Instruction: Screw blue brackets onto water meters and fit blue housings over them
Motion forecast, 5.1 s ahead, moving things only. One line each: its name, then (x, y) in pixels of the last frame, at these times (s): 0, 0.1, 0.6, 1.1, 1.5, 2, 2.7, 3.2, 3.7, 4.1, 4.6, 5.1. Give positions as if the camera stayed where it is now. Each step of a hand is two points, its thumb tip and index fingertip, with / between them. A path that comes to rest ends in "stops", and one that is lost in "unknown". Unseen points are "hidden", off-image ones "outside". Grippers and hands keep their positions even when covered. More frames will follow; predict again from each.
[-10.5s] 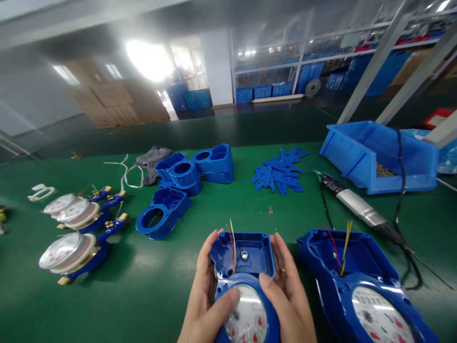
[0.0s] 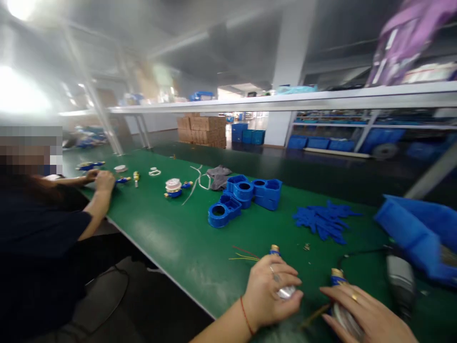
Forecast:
water meter with white dial: (346, 317) (346, 317) (349, 332) (369, 338) stops
flat blue bracket: hidden hidden hidden hidden (306, 216) (302, 222) (286, 245) (280, 256) stops
left hand: (305, 293)/(304, 286) (300, 289)/(306, 284) (298, 289)/(308, 286) (257, 213)/(260, 211) (262, 226)/(265, 222) (266, 235)/(270, 244) (265, 229)/(272, 242) (281, 245)/(274, 250) stops
right hand: (329, 317)/(322, 292) (327, 315)/(323, 299) (323, 324)/(332, 318) (359, 278)/(356, 260) (311, 221)/(308, 210) (311, 228)/(310, 224) (289, 239)/(290, 246) (286, 256)/(282, 254) (287, 263)/(284, 255) (290, 263)/(289, 257) (289, 261)/(296, 266) (288, 262)/(298, 269)

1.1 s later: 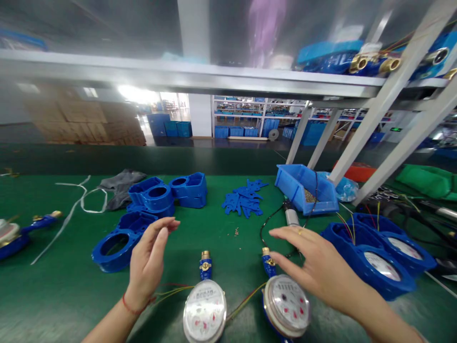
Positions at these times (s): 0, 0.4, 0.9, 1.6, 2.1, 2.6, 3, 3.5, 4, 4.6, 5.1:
flat blue bracket: hidden (232, 202) (230, 209) (212, 250) (208, 266) stops
left hand: (166, 231)/(173, 223) (184, 239)/(188, 231) (191, 248)/(197, 256) (187, 242)/(200, 250) (205, 254)/(203, 260) (206, 255)/(203, 263) (206, 255)/(202, 261) (206, 255)/(202, 263) (207, 255)/(203, 263) (206, 252)/(203, 259) (208, 256)/(203, 262)
right hand: (272, 254)/(268, 235) (236, 205)/(233, 195) (237, 212)/(237, 208) (213, 243)/(218, 246) (215, 262)/(212, 259) (217, 268)/(215, 258) (221, 266)/(220, 259) (219, 264)/(227, 266) stops

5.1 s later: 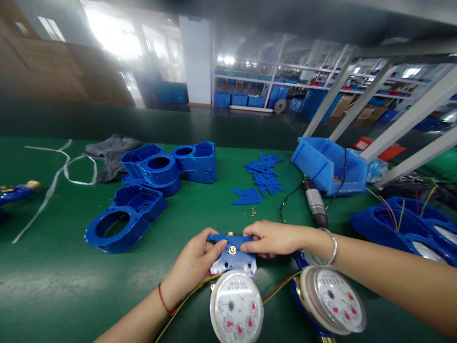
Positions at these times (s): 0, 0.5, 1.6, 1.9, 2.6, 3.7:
flat blue bracket: (246, 196) (246, 196) (247, 198) (254, 188) (307, 243) (302, 250)
left hand: (231, 241)/(222, 245) (231, 241)/(222, 246) (189, 210)/(189, 207) (193, 211)/(188, 206) (202, 215)/(197, 212) (208, 218)/(204, 218)
right hand: (241, 251)/(253, 253) (242, 251)/(253, 254) (255, 206)/(251, 198) (260, 194)/(257, 190) (319, 253)/(304, 230) (310, 251)/(292, 235)

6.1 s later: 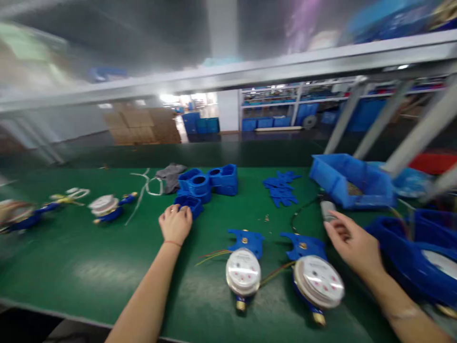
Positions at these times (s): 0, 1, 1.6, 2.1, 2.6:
blue plastic meter housing: (184, 210) (195, 232) (196, 231) (197, 235) (197, 242)
corded electric screwdriver: (328, 211) (328, 211) (328, 211) (332, 212) (333, 185)
left hand: (192, 211)/(189, 209) (204, 227)/(200, 227) (202, 224)/(197, 229) (205, 228)/(199, 231) (235, 217)/(235, 218)
right hand: (320, 221)/(321, 213) (329, 223)/(327, 218) (324, 225)/(324, 220) (323, 218)/(334, 212) (331, 195)/(342, 186)

